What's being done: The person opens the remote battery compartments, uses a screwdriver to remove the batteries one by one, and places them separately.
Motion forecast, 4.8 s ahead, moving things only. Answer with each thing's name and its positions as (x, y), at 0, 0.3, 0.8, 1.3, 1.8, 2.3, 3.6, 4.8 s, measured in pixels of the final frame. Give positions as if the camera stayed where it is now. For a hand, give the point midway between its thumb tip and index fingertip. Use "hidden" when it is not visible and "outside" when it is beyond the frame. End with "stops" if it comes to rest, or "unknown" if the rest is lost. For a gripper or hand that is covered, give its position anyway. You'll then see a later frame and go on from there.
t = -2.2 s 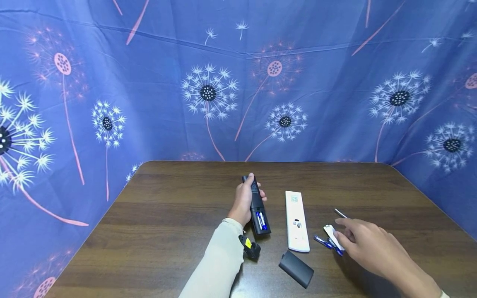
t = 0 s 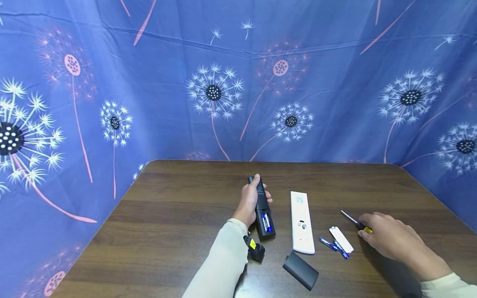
yellow-handled screwdriver: (364, 228) (363, 228) (361, 228) (359, 229) (360, 227) (359, 227) (349, 230) (307, 235)
right hand: (367, 229) (368, 230) (370, 233) (370, 233) (371, 231) (368, 230) (350, 231) (315, 241)

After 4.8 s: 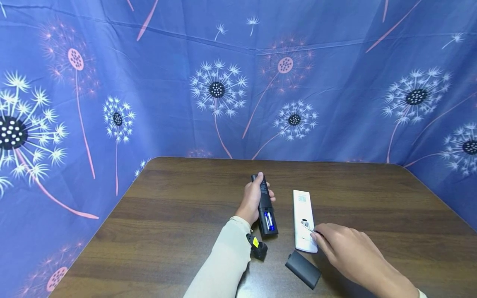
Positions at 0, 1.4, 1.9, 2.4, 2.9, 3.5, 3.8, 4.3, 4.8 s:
yellow-handled screwdriver: (317, 235) (298, 238) (296, 237) (296, 237) (292, 234) (287, 234) (287, 233) (288, 233) (294, 232)
right hand: (319, 240) (296, 243) (294, 240) (294, 240) (292, 238) (291, 238) (291, 238) (292, 239) (295, 235)

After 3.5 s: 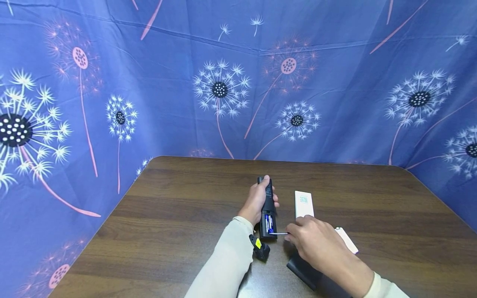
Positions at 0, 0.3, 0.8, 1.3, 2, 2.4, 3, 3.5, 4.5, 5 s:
yellow-handled screwdriver: (289, 234) (289, 234) (290, 234) (296, 233) (305, 232) (304, 232) (303, 230) (298, 223) (290, 221) (289, 220)
blue battery: (271, 223) (271, 224) (271, 224) (273, 224) (290, 246) stops
right hand: (292, 239) (293, 238) (294, 239) (298, 236) (309, 237) (308, 236) (305, 232) (298, 226) (292, 225) (291, 223)

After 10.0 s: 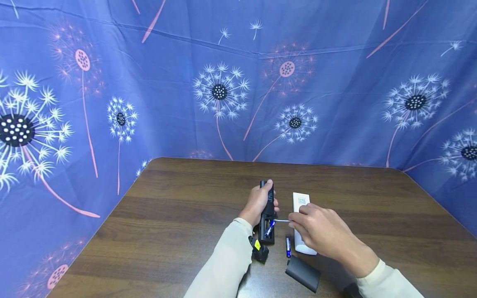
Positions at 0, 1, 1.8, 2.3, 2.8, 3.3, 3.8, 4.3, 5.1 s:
yellow-handled screwdriver: (291, 221) (297, 227) (297, 226) (303, 224) (317, 224) (331, 223) (342, 222) (353, 227) (366, 228)
blue battery: (271, 228) (280, 263) stops
right hand: (296, 224) (299, 231) (298, 230) (305, 227) (316, 227) (327, 225) (338, 225) (348, 229) (361, 229)

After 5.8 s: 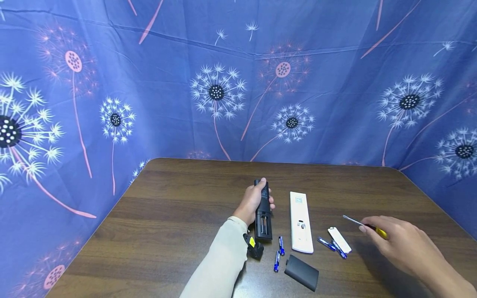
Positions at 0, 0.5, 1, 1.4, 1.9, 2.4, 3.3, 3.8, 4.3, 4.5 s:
yellow-handled screwdriver: (373, 228) (380, 231) (386, 233) (386, 236) (384, 243) (383, 246) (371, 235) hidden hidden hidden
right hand: (367, 229) (375, 233) (385, 232) (387, 237) (388, 247) (387, 247) (376, 240) (363, 243) (356, 243) (347, 241)

